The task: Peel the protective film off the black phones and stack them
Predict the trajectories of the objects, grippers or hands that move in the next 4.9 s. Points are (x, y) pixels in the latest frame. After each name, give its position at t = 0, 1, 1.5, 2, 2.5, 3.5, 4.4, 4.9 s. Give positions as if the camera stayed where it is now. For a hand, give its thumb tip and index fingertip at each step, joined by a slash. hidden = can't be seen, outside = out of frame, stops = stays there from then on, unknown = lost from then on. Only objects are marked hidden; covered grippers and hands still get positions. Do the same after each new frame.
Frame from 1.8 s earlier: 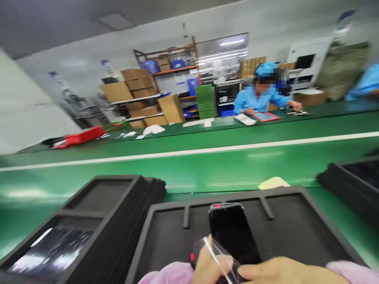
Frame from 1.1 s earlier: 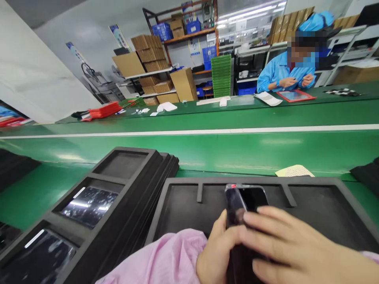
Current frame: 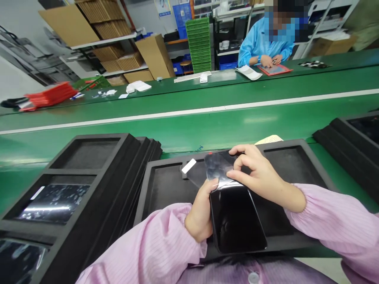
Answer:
black phone: (235, 203) (297, 193) (284, 167) stops
black phone: hidden (240, 205) (242, 196) (224, 208) (231, 203) (245, 191) (243, 191) (248, 205)
black phone: hidden hidden hidden (226, 165) (214, 216) (220, 208) (220, 181) (228, 201)
left hand: (219, 178)/(226, 179) (235, 202)/(235, 179) (238, 216)/(238, 186) (226, 186)/(225, 174) (225, 182)/(223, 171) (225, 178)/(220, 168) (232, 211)/(236, 182) (223, 183)/(222, 172)
right hand: (229, 169)/(239, 174) (295, 168)/(295, 167) (241, 179)/(238, 190) (248, 197)/(232, 207) (250, 184)/(234, 198) (237, 157)/(238, 150) (226, 173)/(218, 165) (243, 207)/(229, 213)

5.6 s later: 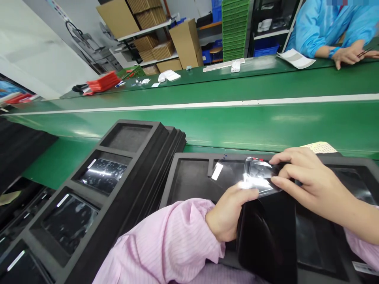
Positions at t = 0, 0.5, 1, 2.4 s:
black phone: (268, 221) (264, 210) (229, 224) (229, 224)
black phone: hidden (233, 164) (221, 166) (254, 197)
left hand: (265, 192)/(265, 184) (250, 175)/(247, 168) (211, 157)/(213, 149) (251, 180)/(252, 185)
right hand: (273, 177)/(283, 188) (266, 177)/(269, 178) (250, 192)/(247, 187) unknown

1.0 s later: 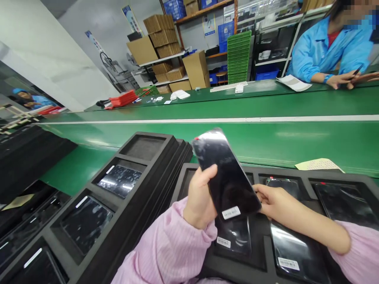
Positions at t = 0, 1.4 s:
black phone: (226, 175) (256, 204)
left hand: (218, 166)/(220, 160) (253, 188)/(254, 194)

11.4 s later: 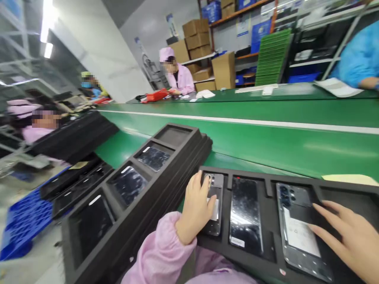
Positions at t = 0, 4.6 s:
black phone: (213, 204) (205, 198)
black foam tray: (269, 225) (279, 223)
left hand: (214, 196)/(213, 179) (208, 204)/(204, 186)
right hand: (318, 234)/(311, 214) outside

